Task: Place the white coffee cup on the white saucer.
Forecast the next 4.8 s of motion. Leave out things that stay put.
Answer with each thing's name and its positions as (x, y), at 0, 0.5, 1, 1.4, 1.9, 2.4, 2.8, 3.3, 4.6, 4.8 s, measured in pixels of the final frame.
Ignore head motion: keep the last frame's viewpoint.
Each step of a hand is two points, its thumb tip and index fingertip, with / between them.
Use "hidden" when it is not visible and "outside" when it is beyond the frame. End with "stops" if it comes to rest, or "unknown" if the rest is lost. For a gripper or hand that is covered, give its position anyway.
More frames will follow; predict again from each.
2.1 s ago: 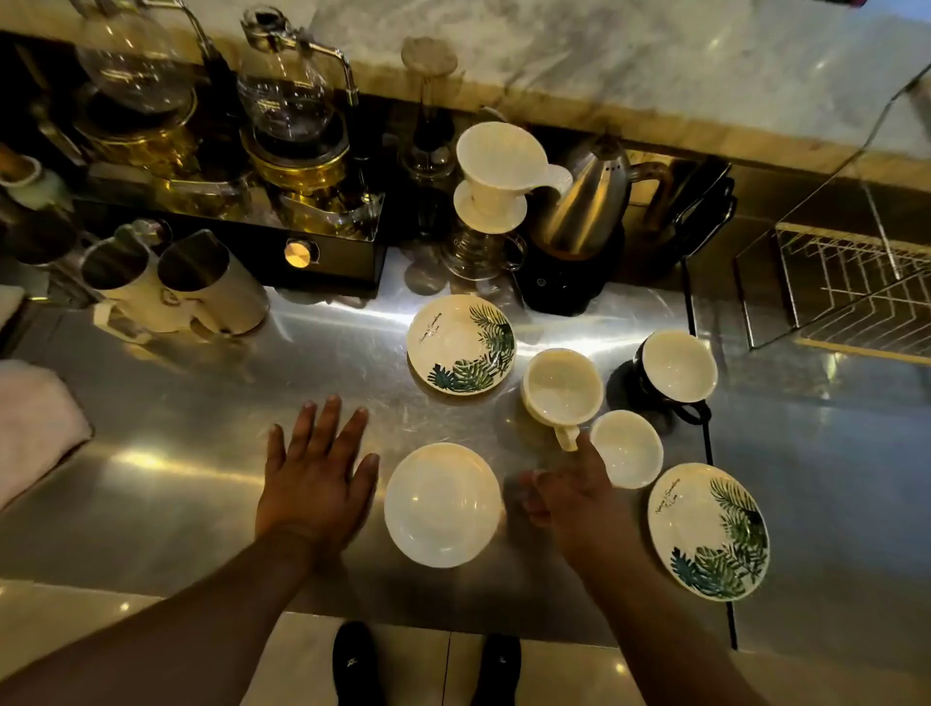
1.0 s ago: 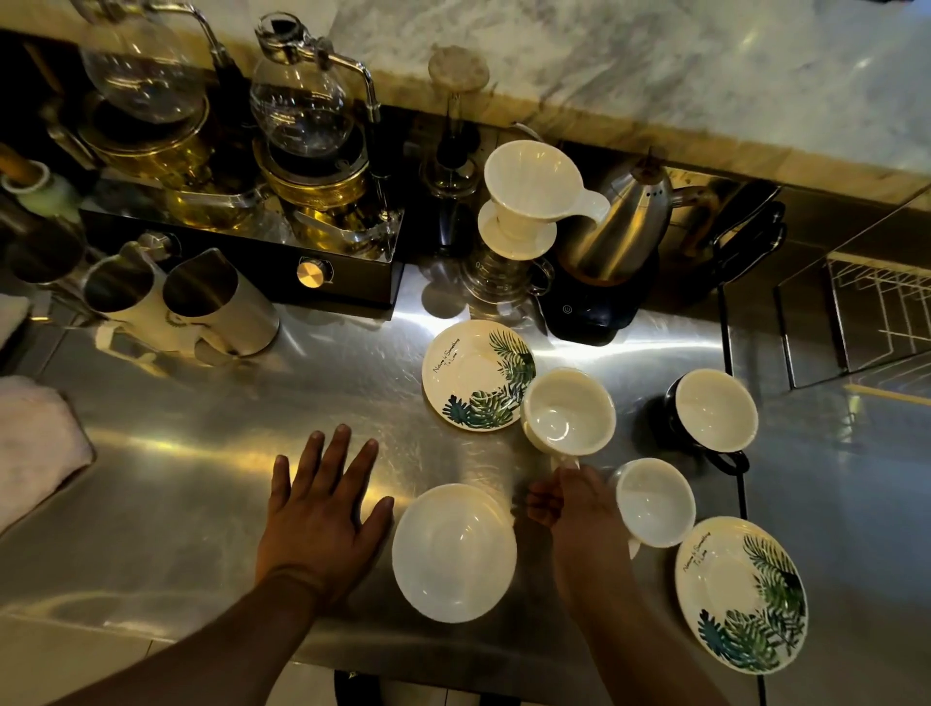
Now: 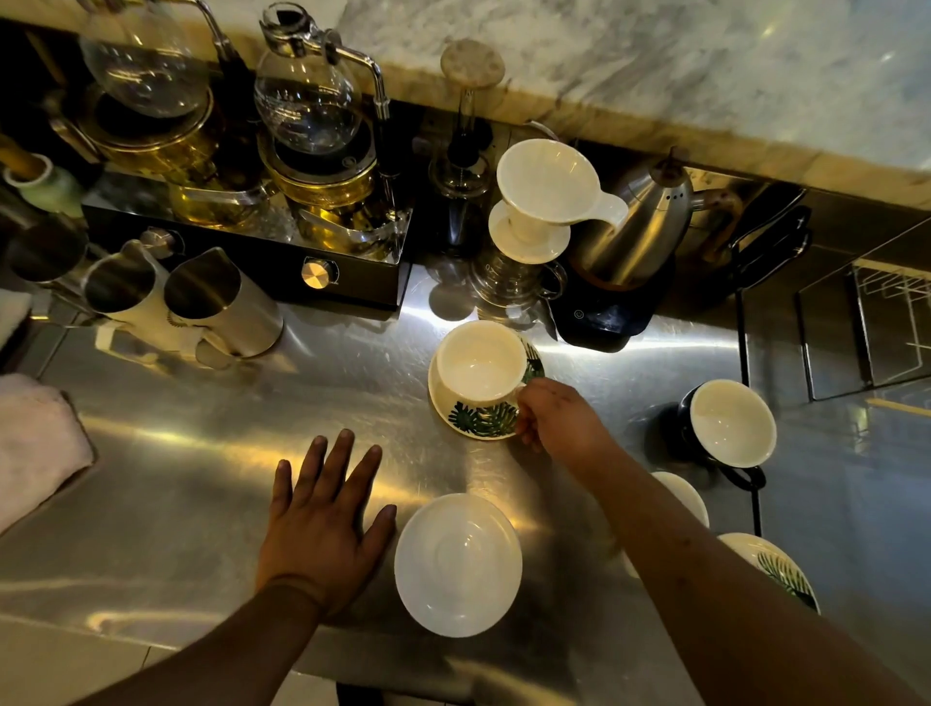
dark coffee cup with white interior: (726, 426) (726, 426) (726, 426) (726, 426) (732, 429) (788, 522) (790, 601) (788, 622) stops
right hand: (525, 390)/(521, 416) (540, 381)/(541, 401) (558, 375)/(560, 369) (752, 465)/(771, 441) (754, 477)/(736, 481) (850, 582)/(837, 601) (864, 652)/(844, 672) (859, 661)/(837, 681) (713, 626)/(703, 613) (642, 589)/(630, 590)

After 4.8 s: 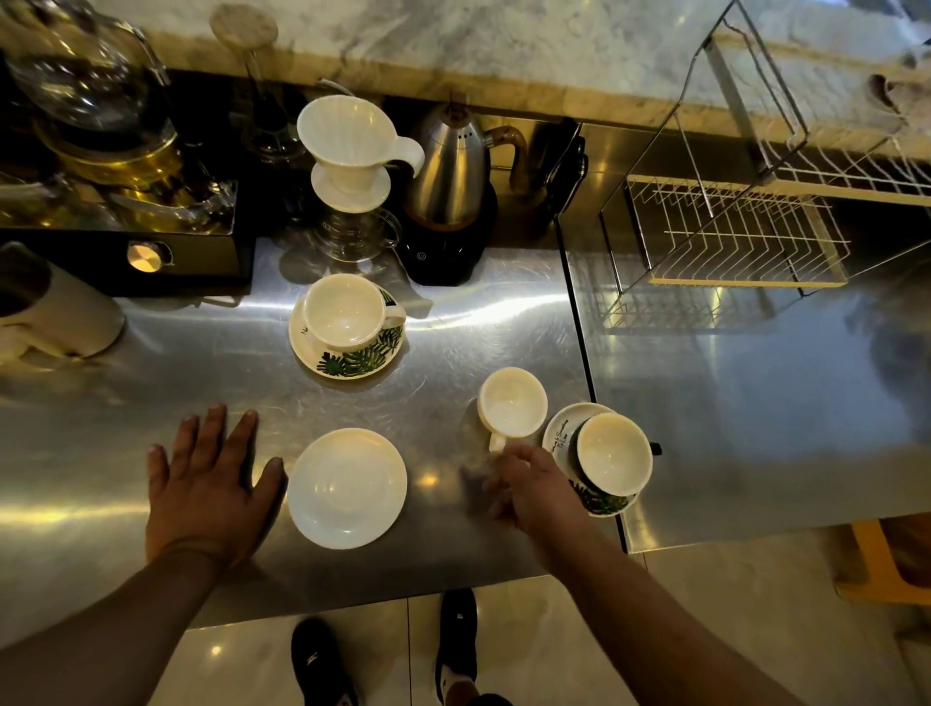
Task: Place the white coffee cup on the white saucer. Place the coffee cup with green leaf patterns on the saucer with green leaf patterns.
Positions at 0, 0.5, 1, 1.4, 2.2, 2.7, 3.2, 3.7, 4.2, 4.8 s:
large cream coffee cup: (345, 314) (345, 314) (345, 314) (345, 314) (345, 314) (345, 314) (345, 314) (345, 314) (346, 313) (346, 289)
white saucer with green leaf pattern: (346, 333) (346, 333) (346, 333) (346, 333) (346, 333) (346, 333) (346, 333) (346, 333) (348, 332) (342, 314)
small white coffee cup: (512, 403) (497, 400) (352, 470) (337, 490) (344, 478) (337, 474) stops
left hand: (271, 457)/(240, 413) (270, 460)/(239, 413) (271, 457)/(242, 411) (271, 456)/(243, 410) (270, 459)/(244, 410) (269, 459)/(243, 412) (269, 462)/(245, 418) (269, 345)/(261, 331) (298, 342)/(300, 314) (281, 321)/(285, 289)
right hand: (495, 454)/(488, 460) (493, 436)/(476, 441) (392, 481)/(375, 488) (380, 483)/(369, 496) (387, 475)/(388, 480) (389, 482)/(374, 473) (410, 422)/(390, 442) (406, 357)/(412, 335) (396, 338)/(394, 321) (409, 319)/(400, 305)

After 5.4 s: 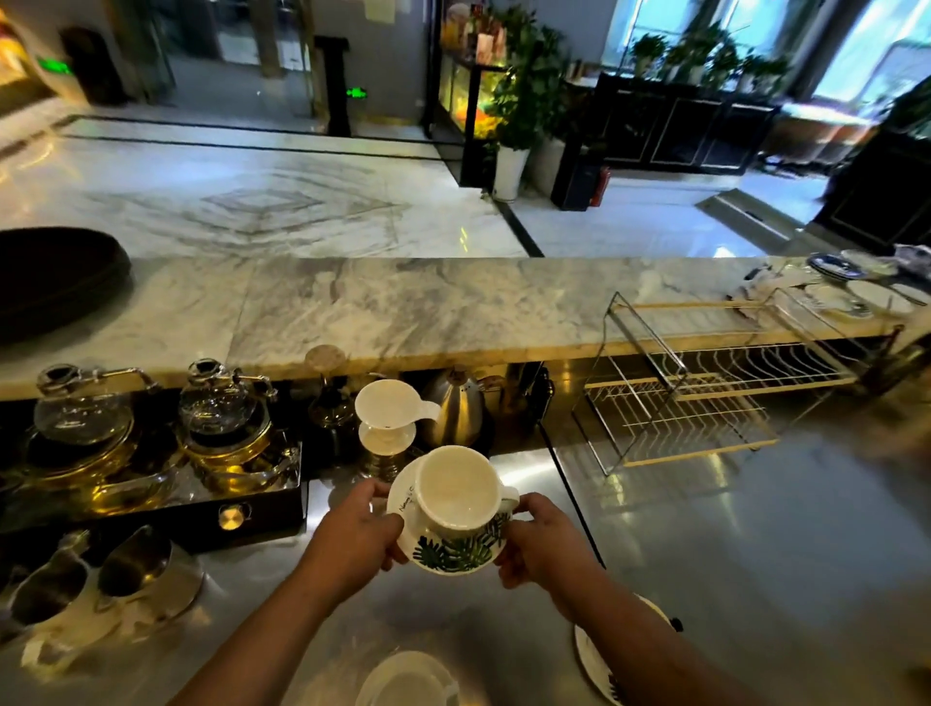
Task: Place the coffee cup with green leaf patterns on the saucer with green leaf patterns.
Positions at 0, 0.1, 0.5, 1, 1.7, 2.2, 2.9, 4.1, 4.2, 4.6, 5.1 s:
large cream coffee cup: (458, 493) (485, 493) (623, 510) (833, 547) (868, 525) (926, 493) outside (786, 324) (779, 322) (767, 320) (812, 308)
white saucer with green leaf pattern: (449, 518) (474, 519) (603, 536) (805, 573) (839, 551) (899, 518) outside (777, 343) (771, 341) (761, 337) (802, 324)
left hand: (399, 518)/(399, 495) (419, 518)/(421, 494) (551, 532)/(548, 514) (752, 569)/(749, 549) (781, 539)/(775, 515) (845, 507)/(851, 490) (886, 474)/(876, 459) (739, 354)/(726, 343) (733, 351)/(721, 339) (726, 347)/(711, 337) (792, 365)/(761, 342)
right hand: (512, 527)/(505, 513) (535, 528)/(527, 516) (674, 549)/(661, 540) (875, 580)/(864, 571) (902, 574)/(887, 564) outside outside (798, 343)/(789, 340) (790, 342)/(780, 339) (780, 338)/(766, 334) (820, 364)/(794, 337)

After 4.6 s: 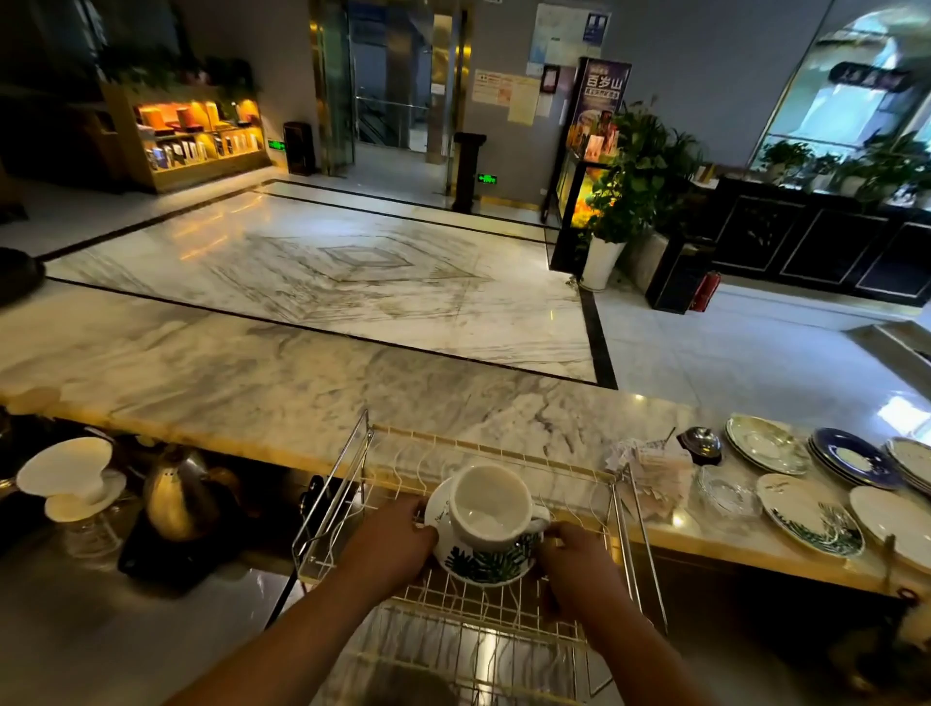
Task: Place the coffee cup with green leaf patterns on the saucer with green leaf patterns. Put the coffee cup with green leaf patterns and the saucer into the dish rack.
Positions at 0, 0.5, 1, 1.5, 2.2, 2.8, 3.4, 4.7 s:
large cream coffee cup: (490, 508) (491, 507) (491, 509) (466, 494) (421, 444) stops
white saucer with green leaf pattern: (483, 531) (483, 528) (484, 529) (460, 512) (416, 463) stops
left hand: (430, 527)/(437, 506) (451, 596)/(455, 539) (456, 632)/(463, 559) (442, 610)/(437, 536) (407, 534)/(396, 475) (410, 545)/(397, 480) (409, 639)/(415, 556) outside
right hand: (539, 543)/(535, 529) (511, 613)/(512, 549) (499, 631)/(506, 559) (472, 609)/(481, 539) (424, 535)/(438, 481) (422, 538)/(436, 479) (441, 634)/(462, 554) outside

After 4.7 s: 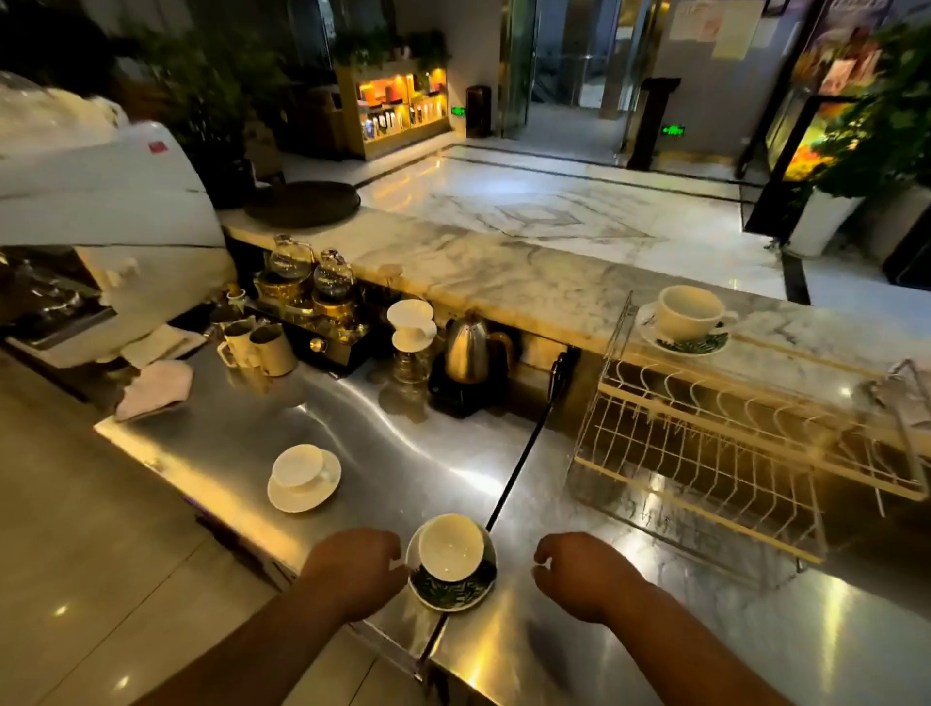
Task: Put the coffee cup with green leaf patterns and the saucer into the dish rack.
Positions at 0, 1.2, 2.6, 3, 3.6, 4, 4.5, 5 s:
dark coffee cup with white interior: (451, 550) (461, 542) (702, 470) (752, 424) (807, 376) (811, 359) (796, 369) (790, 374)
white saucer with green leaf pattern: (451, 566) (455, 548) (686, 491) (735, 445) (793, 396) (800, 378) (784, 386) (778, 390)
left hand: (413, 565)/(400, 550) (420, 547)/(430, 519) (627, 477)/(632, 441) (667, 427)/(680, 403) (726, 382)/(736, 364) (731, 369)/(750, 346) (727, 381)/(739, 357) (721, 384)/(735, 361)
right hand: (531, 565)/(533, 556) (495, 569)/(492, 546) (758, 532)/(751, 496) (807, 489)/(805, 461) (877, 423)/(861, 399) (868, 403)/(858, 384) (845, 410)/(838, 391) (837, 412)/(828, 394)

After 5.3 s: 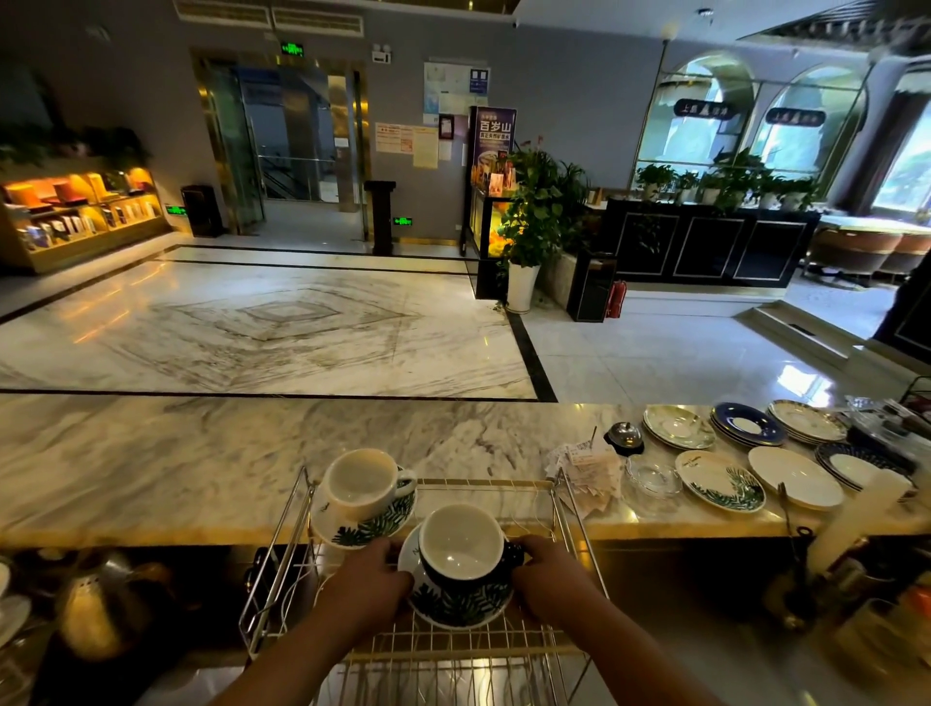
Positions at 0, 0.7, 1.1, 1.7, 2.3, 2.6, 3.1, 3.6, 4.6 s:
dark coffee cup with white interior: (463, 549) (462, 548) (463, 550) (479, 533) (500, 502) (501, 500) (503, 487) stops
white saucer with green leaf pattern: (457, 575) (457, 572) (456, 572) (473, 554) (496, 521) (497, 519) (498, 506) stops
left hand: (405, 586)/(411, 549) (415, 610)/(424, 581) (425, 643)/(430, 581) (449, 628)/(452, 566) (478, 576)/(474, 526) (477, 577)/(473, 527) (484, 566)/(478, 515) (497, 612)/(494, 551) outside
right hand: (518, 573)/(504, 551) (517, 604)/(515, 573) (477, 666)/(471, 594) (477, 654)/(483, 575) (495, 600)/(511, 537) (486, 605)/(504, 547) (497, 576)/(510, 529) (493, 604)/(494, 545) outside

